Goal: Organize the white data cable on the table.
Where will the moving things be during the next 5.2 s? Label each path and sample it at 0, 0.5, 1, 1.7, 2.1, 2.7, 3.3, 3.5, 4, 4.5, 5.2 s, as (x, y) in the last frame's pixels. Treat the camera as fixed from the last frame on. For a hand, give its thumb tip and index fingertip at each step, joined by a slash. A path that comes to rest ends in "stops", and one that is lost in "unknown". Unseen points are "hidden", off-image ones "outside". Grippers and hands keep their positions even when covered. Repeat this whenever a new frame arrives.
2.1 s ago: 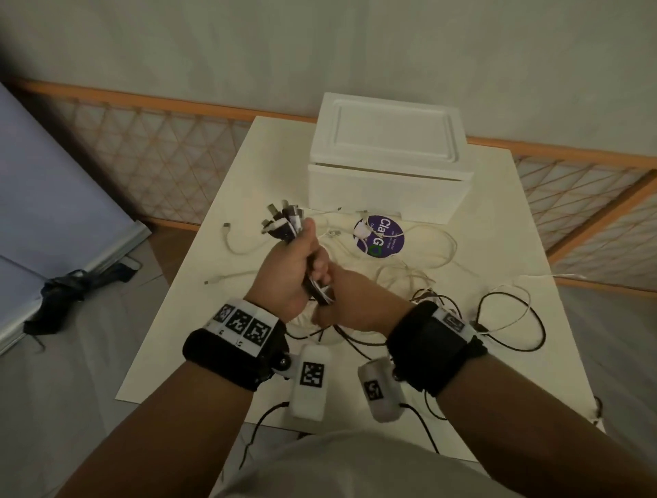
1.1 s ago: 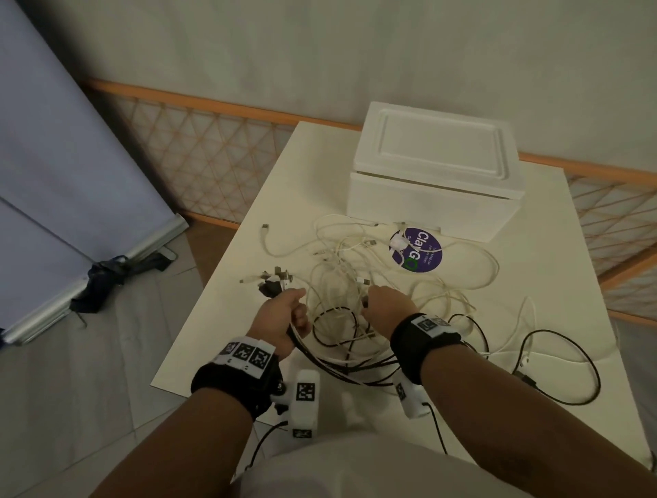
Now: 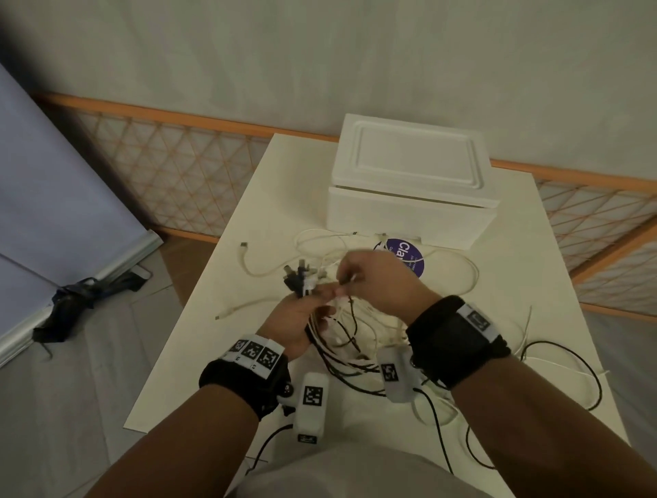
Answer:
bundle of black and white cables: (326, 351) (323, 320) (312, 329) (311, 342) (312, 330) (314, 352) (325, 355) (351, 389) (363, 433) (377, 395) (364, 371)
short black cable: (349, 318) (327, 289) (309, 291) (325, 293) (332, 267) hidden hidden hidden hidden hidden hidden
flat white data cable: hidden hidden hidden hidden hidden hidden (412, 373) (412, 373) (420, 352) (389, 346) (367, 332)
left hand: (331, 295)/(337, 289) (312, 236)/(305, 252) (268, 235)/(282, 269) (332, 282)/(326, 268) (314, 251)/(309, 263) (310, 270)/(301, 294) (225, 291)/(220, 323) (283, 308)/(273, 336) (341, 337)/(327, 360) (374, 346)/(382, 326) (355, 287)/(356, 301)
right hand: (339, 291)/(341, 281) (329, 289)/(318, 257) (324, 301)/(319, 304) (326, 273)/(323, 264) (343, 248)/(339, 242) (323, 341)/(314, 287) (427, 353)/(439, 354) (450, 382)/(470, 394) (410, 386)/(427, 381) (386, 346)/(387, 345) (363, 342)/(358, 334)

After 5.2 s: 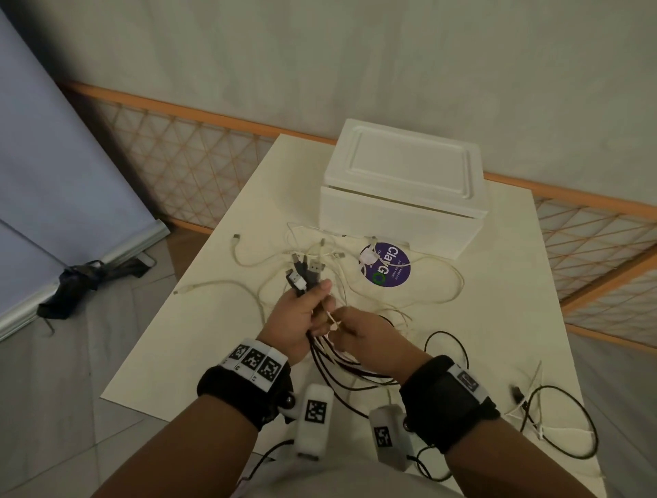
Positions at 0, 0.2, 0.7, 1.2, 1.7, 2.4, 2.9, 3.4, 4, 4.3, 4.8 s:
bundle of black and white cables: (328, 361) (323, 363) (311, 360) (323, 372) (311, 349) (295, 420) (266, 390) (275, 343) (299, 340) (301, 344) (303, 346)
flat white data cable: (334, 323) (339, 330) (354, 311) (350, 350) hidden hidden hidden hidden hidden hidden hidden
long white data cable: hidden hidden hidden hidden (300, 291) (300, 291) (293, 275) (297, 268) (300, 279) (303, 279) (300, 273)
left hand: (329, 281)/(328, 294) (319, 284)/(313, 303) (271, 284)/(271, 295) (291, 287)/(282, 308) (258, 284)/(258, 325) (231, 351)/(214, 375) (242, 327)/(223, 338) (271, 280)/(264, 287) (305, 289)/(296, 285) (296, 284)/(300, 283) (306, 281)/(304, 279)
right hand: (333, 335)/(330, 328) (341, 329)/(336, 326) (424, 297)/(421, 296) (408, 340)/(388, 315) (344, 366)/(348, 362) (399, 396)/(398, 356) (325, 302)/(315, 291) (325, 284)/(327, 288) (314, 277)/(320, 293) (319, 272)/(318, 291) (301, 245)/(311, 282)

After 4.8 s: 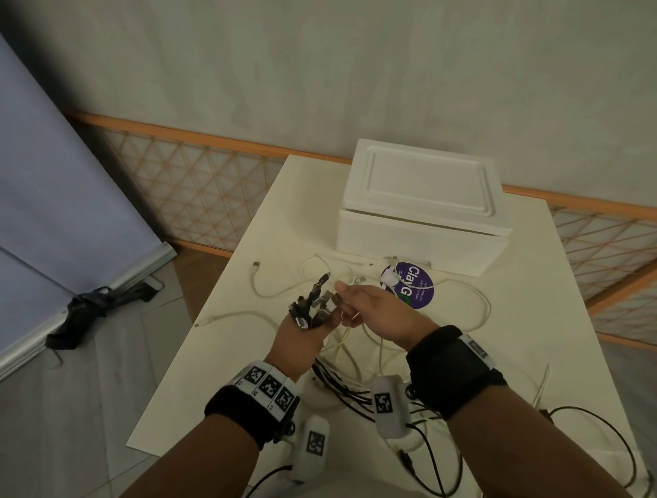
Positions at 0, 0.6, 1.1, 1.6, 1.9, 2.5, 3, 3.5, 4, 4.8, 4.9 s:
bundle of black and white cables: (339, 384) (326, 363) (306, 378) (318, 391) (327, 388) (342, 370) (340, 365) (344, 382) (353, 399) (357, 395) (363, 400)
long white data cable: (339, 313) (338, 299) (325, 318) (337, 309) (360, 316) (358, 285) (321, 284) (413, 240) (379, 237) (383, 167) (429, 188)
left hand: (336, 314)/(335, 312) (322, 287)/(331, 280) (293, 278)/(288, 292) (319, 289)/(308, 309) (331, 284)/(344, 293) (364, 297)/(357, 301) (352, 298)/(353, 293) (334, 308)/(330, 311) (369, 335)/(364, 326) (382, 332)/(376, 330) (393, 333)/(382, 332)
right hand: (334, 280)/(346, 318) (324, 327)/(315, 316) (344, 305)/(337, 304) (350, 305)/(359, 311) (370, 312)/(368, 315) (362, 277)/(370, 269) (351, 289)/(347, 284) (454, 199)/(450, 187) (421, 207)/(421, 206) (417, 262)/(410, 275) (453, 245)/(443, 256)

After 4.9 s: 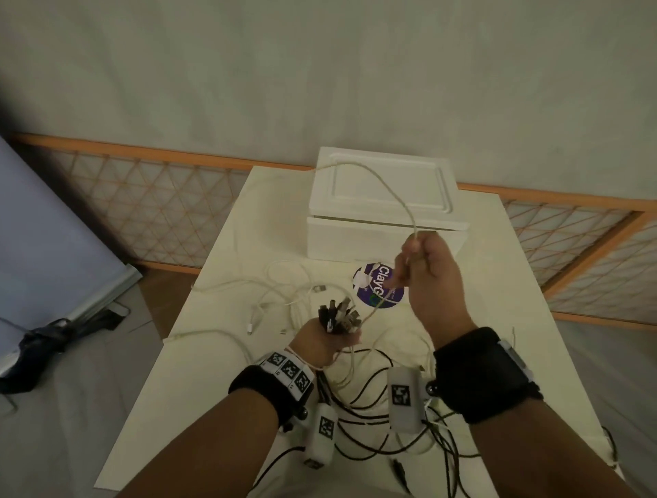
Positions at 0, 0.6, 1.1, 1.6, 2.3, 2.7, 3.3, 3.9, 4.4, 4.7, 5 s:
bundle of black and white cables: (344, 402) (356, 394) (354, 411) (328, 429) (337, 436) (346, 421) (372, 461) (328, 446) (343, 421) (336, 413) (331, 428)
long white data cable: (385, 190) (422, 221) (433, 272) (449, 326) (354, 325) (350, 355) (359, 410) (380, 368) hidden hidden hidden
left hand: (367, 333)/(357, 333) (376, 340)/(379, 327) (364, 341)/(365, 335) (328, 340)/(330, 344) (310, 350)/(304, 362) (307, 340)/(323, 349) (347, 385)/(331, 395) (215, 383)/(226, 390) (297, 346)/(322, 395) (205, 376)/(218, 382) (196, 388)/(210, 398)
right hand: (413, 242)/(404, 253) (426, 254)/(417, 272) (470, 279)/(485, 249) (328, 369)/(303, 355) (371, 314)/(378, 315) (355, 366)/(352, 361) (357, 408)/(344, 395) (457, 376)/(460, 348) (368, 447)/(360, 425) (428, 412)/(435, 413) (482, 455)/(472, 415)

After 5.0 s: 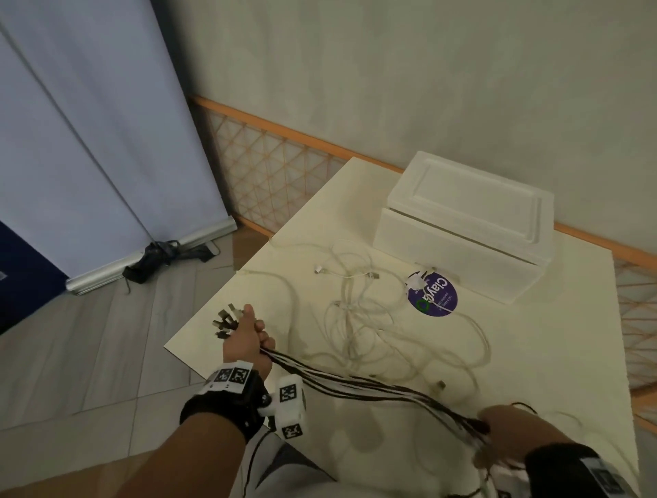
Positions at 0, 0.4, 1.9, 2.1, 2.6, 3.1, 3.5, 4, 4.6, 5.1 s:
bundle of black and white cables: (339, 384) (302, 372) (298, 354) (304, 356) (312, 368) (337, 350) (342, 344) (347, 345) (354, 334) (343, 382)
white data cable: (344, 282) (327, 258) (326, 314) (309, 317) (346, 325) (350, 289) (329, 289) (378, 280) (415, 283) (428, 249)
left hand: (250, 305)/(257, 316) (267, 305)/(275, 308) (268, 280)/(274, 297) (279, 280)/(299, 285) (296, 289)/(289, 293) (360, 278)/(357, 268) (352, 261)/(347, 252) (363, 273)/(360, 258) (359, 257)/(367, 259) (343, 311)/(335, 311)
right hand: (475, 480)/(481, 444) (321, 259)/(328, 249) (329, 303)/(323, 303) (327, 311)/(319, 313) (375, 295)/(371, 296) (352, 273)/(353, 269) (341, 299)/(343, 280) (359, 262)/(352, 265) (342, 292)/(340, 282) (399, 239)/(383, 243)

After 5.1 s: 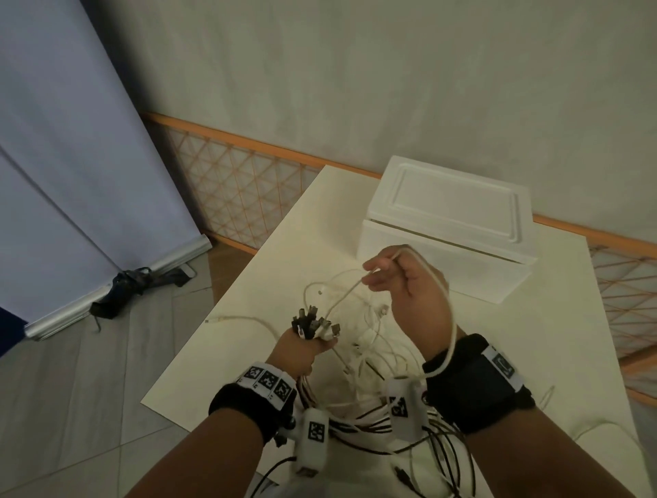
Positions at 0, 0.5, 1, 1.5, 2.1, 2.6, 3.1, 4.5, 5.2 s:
bundle of black and white cables: (344, 416) (342, 423) (331, 420) (312, 393) (315, 489) (290, 468) (310, 400) (348, 397) (347, 403)
white data cable: (416, 262) (375, 239) (468, 314) hidden hidden hidden hidden hidden hidden
short white data cable: (248, 318) (248, 318) (248, 318) (248, 318) (248, 318) (275, 347) (297, 351) (341, 328) (335, 267)
left hand: (336, 337)/(327, 337) (319, 333)/(312, 345) (277, 323)/(277, 357) (275, 309)/(278, 351) (263, 384)/(255, 407) (261, 374)/(267, 392) (277, 309)/(290, 313) (366, 305)/(364, 306) (358, 324)/(347, 327)
right hand: (388, 262)/(372, 268) (403, 253)/(397, 256) (555, 323)/(553, 281) (333, 421)/(337, 411) (385, 480)/(396, 438) (315, 392)/(316, 388) (339, 381)/(337, 381) (370, 289)/(361, 282) (376, 267)/(372, 271)

